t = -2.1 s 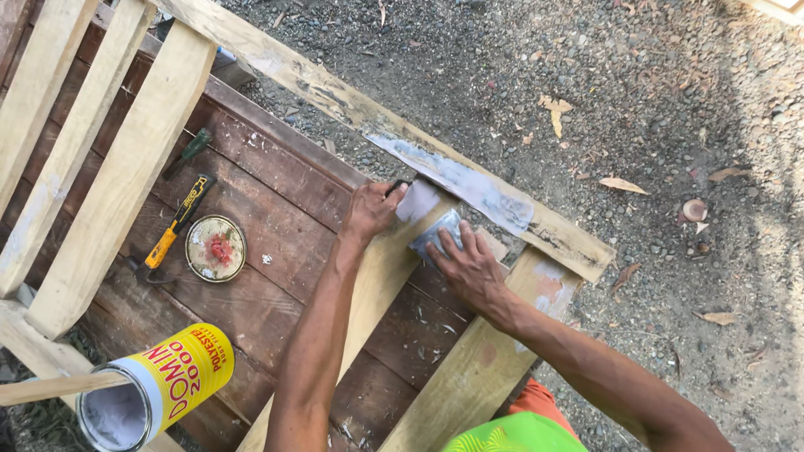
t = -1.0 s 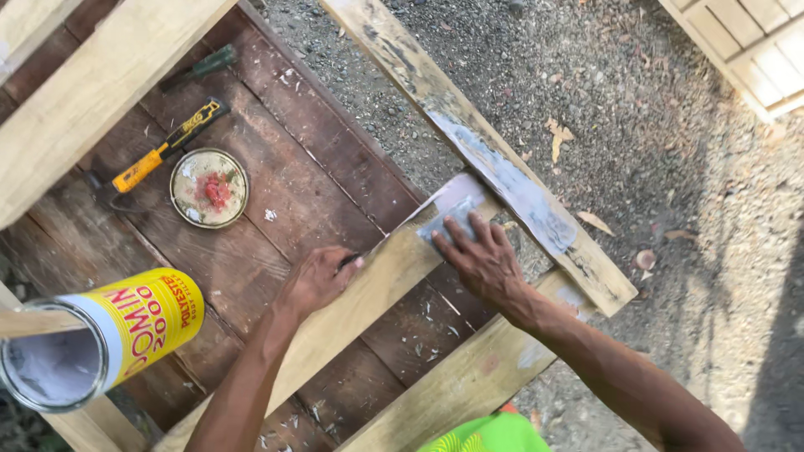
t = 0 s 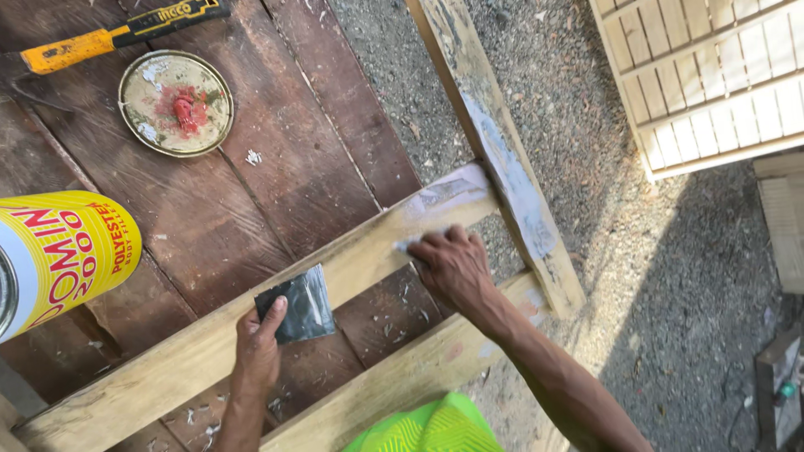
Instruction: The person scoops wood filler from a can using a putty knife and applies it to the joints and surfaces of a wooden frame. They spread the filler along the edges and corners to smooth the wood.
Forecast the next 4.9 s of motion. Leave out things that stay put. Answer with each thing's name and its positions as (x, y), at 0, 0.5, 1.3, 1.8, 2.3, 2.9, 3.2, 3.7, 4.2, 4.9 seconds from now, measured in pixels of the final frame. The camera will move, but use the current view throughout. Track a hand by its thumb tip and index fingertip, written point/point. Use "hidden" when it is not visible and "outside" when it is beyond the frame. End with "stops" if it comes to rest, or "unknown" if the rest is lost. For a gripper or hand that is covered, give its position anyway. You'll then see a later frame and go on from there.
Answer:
dark metal scraper blade: (298, 306) (434, 275) (393, 269) (381, 330) (480, 340) (477, 371) (527, 425) (524, 368) (334, 286) (325, 298)
grey metal scraper blade: (407, 246) (471, 298) (531, 305) (644, 297) (603, 311) (612, 432) (605, 451) (570, 390) (487, 259) (455, 215)
left hand: (281, 301)/(291, 298) (420, 267)/(430, 256) (374, 265)/(382, 255) (364, 336)/(372, 324) (467, 347)/(479, 341) (463, 389)/(465, 376) (512, 433)/(514, 414) (512, 373)/(515, 362) (323, 283)/(328, 279) (313, 294)/(316, 299)
right hand: (422, 263)/(410, 250) (472, 311)/(473, 298) (550, 303)/(540, 283) (675, 316)/(660, 296) (638, 334)/(618, 345) (639, 445)/outside outside (618, 416)/(581, 410) (496, 291)/(475, 281) (461, 240)/(447, 226)

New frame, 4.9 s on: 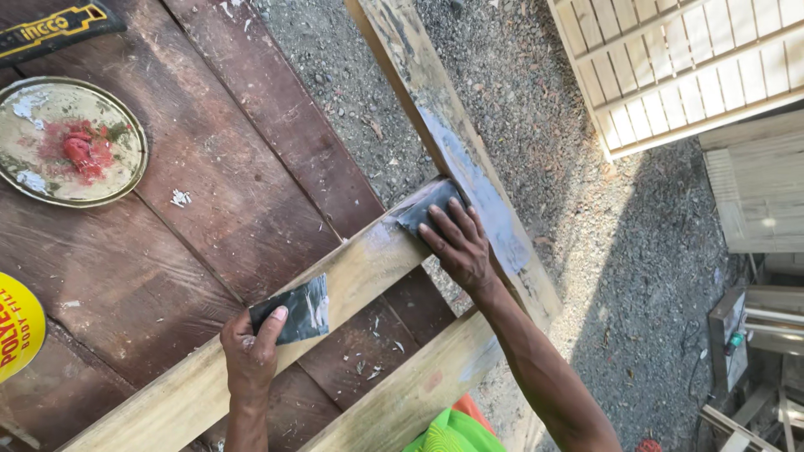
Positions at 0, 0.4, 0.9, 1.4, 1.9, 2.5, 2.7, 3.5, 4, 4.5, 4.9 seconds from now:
grey metal scraper blade: (430, 210) (427, 210) (430, 224) (424, 206) (432, 218) (427, 238) (428, 216) (429, 223) (427, 222) (454, 217) (451, 196)
right hand: (437, 235)/(422, 223) (443, 232)/(418, 218) (442, 248)/(421, 236) (438, 224)/(418, 212) (434, 239)/(422, 227) (427, 254)/(417, 240) (426, 237)/(415, 225) (429, 241)/(416, 230) (429, 238)/(415, 225) (463, 243)/(459, 221) (458, 219)/(459, 192)

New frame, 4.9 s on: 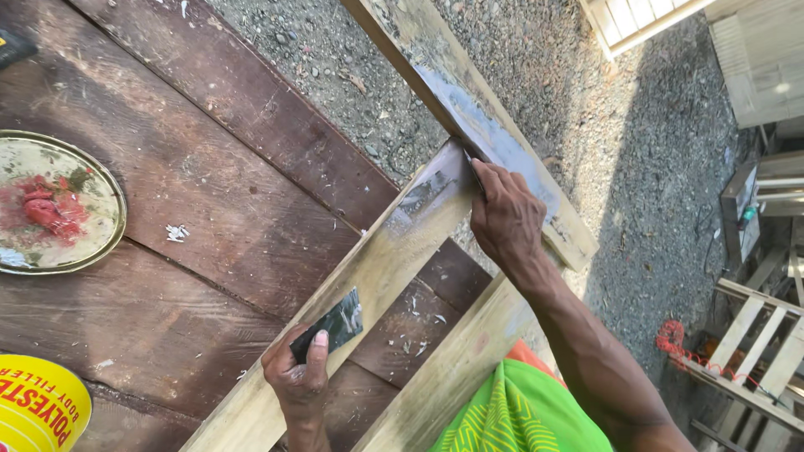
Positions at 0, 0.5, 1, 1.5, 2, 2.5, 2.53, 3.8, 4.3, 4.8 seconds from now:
dark metal scraper blade: (330, 325) (335, 324) (373, 294) (297, 322) (299, 317) (325, 359) (330, 370) (378, 342) (379, 346) (372, 359)
grey metal scraper blade: (472, 167) (427, 224) (409, 318) (450, 207) (478, 293) (449, 309) (452, 313) (489, 323) (451, 336) (422, 343)
left hand: (319, 332)/(315, 327) (323, 334)/(320, 327) (354, 297)/(358, 281) (273, 327)/(284, 320) (282, 320)/(285, 315) (304, 379)/(298, 357) (308, 380)/(305, 358) (362, 351)/(362, 335) (363, 352)/(362, 333) (365, 370)/(374, 361)
right hand: (485, 191)/(480, 161) (459, 253)/(434, 223) (422, 330)/(420, 324) (471, 209)/(440, 203) (480, 288)/(483, 276) (460, 324)/(454, 306) (464, 325)/(459, 307) (492, 329)/(489, 307) (466, 344)/(454, 336) (449, 354)/(417, 364)

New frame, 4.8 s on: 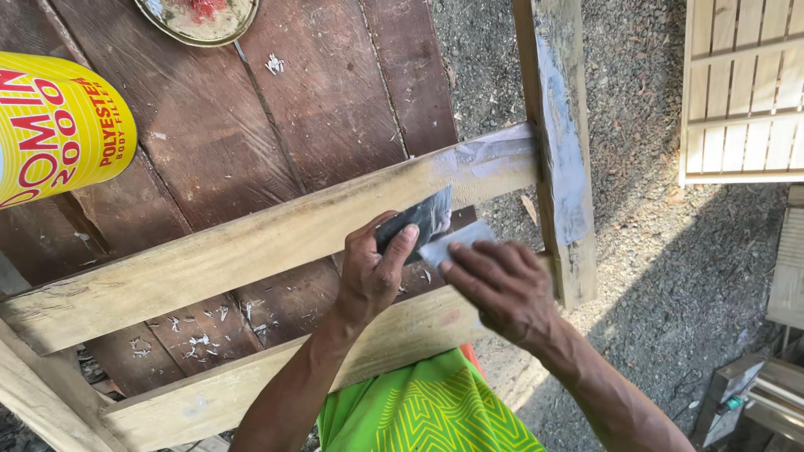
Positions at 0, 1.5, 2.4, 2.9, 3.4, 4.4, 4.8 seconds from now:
dark metal scraper blade: (418, 223) (326, 227) (327, 223) (328, 217) (328, 218) (337, 221) (337, 221)
grey metal scraper blade: (457, 246) (465, 198) (501, 182) (479, 216) (517, 68) (529, 81) (540, 78)
left hand: (411, 224)/(415, 231) (312, 230)/(318, 227) (317, 225)/(323, 226) (320, 219)/(327, 222) (321, 221)/(327, 226) (329, 226)/(334, 228) (329, 225)/(332, 235)
right hand: (473, 271)/(446, 258) (458, 223)/(449, 207) (510, 210)/(481, 195) (512, 236)/(478, 221) (543, 103)/(503, 109) (556, 115)/(512, 119) (575, 112)/(526, 111)

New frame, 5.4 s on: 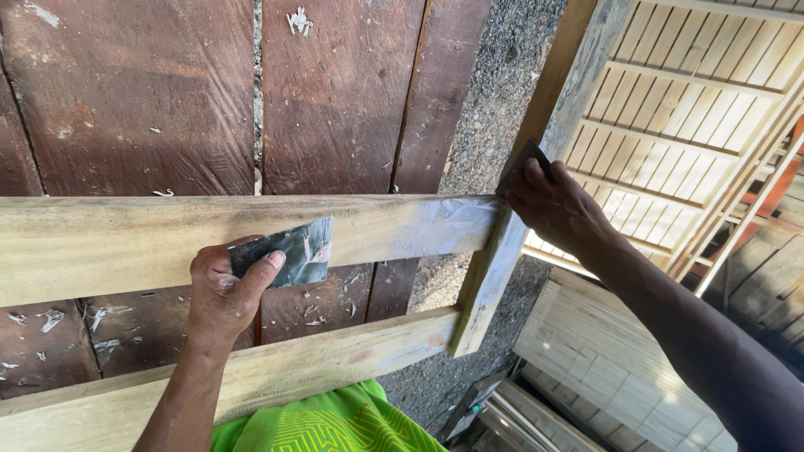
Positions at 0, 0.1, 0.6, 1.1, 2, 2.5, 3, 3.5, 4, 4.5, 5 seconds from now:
dark metal scraper blade: (286, 255) (287, 254) (292, 257) (292, 258) (296, 259) (298, 263) (297, 262) (298, 266) (297, 265) (301, 265) (303, 265)
grey metal scraper blade: (523, 167) (526, 169) (540, 207) (539, 208) (538, 201) (520, 182) (524, 182) (540, 216) (529, 207) (525, 226) (503, 220)
left hand: (278, 256)/(277, 271) (277, 258)/(278, 266) (284, 259)/(283, 273) (283, 262)/(288, 261) (289, 264)/(294, 258) stops
right hand: (543, 206)/(518, 191) (551, 207)/(527, 190) (525, 246)/(524, 220) (525, 239)/(515, 210) (518, 235)/(517, 208) (517, 217)/(500, 197) (526, 232)/(508, 202) (521, 249)/(518, 222) (513, 234)/(505, 210) (526, 250)/(520, 226) (496, 243)/(507, 224)

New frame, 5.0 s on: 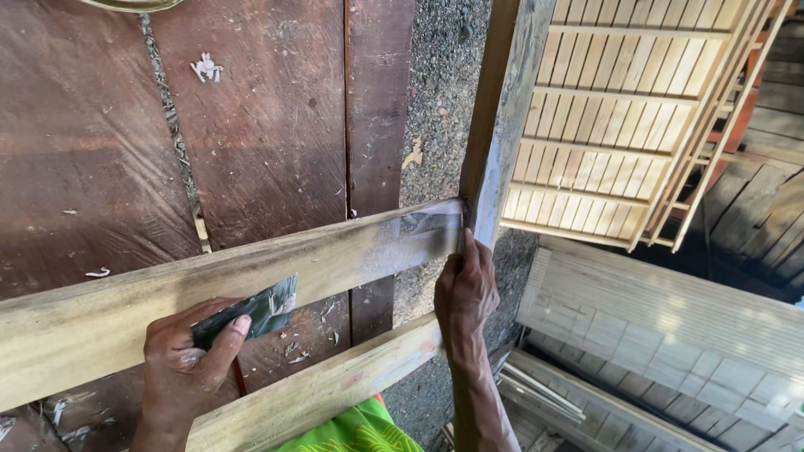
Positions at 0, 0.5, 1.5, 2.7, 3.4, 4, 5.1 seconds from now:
dark metal scraper blade: (251, 314) (255, 313) (257, 309) (381, 305) (399, 321) (255, 273) (255, 286)
grey metal scraper blade: (464, 227) (468, 220) (445, 229) (426, 326) (472, 326) (494, 223) (470, 183)
left hand: (239, 319)/(244, 306) (245, 318)/(247, 304) (248, 315)/(250, 298) (372, 298)/(375, 281) (393, 317)/(402, 284) (250, 282)/(252, 270) (252, 292)/(249, 268)
right hand: (459, 252)/(468, 231) (465, 247)/(475, 221) (448, 255)/(451, 233) (425, 344)/(433, 320) (475, 355)/(454, 334) (508, 262)/(466, 246) (490, 221)/(478, 212)

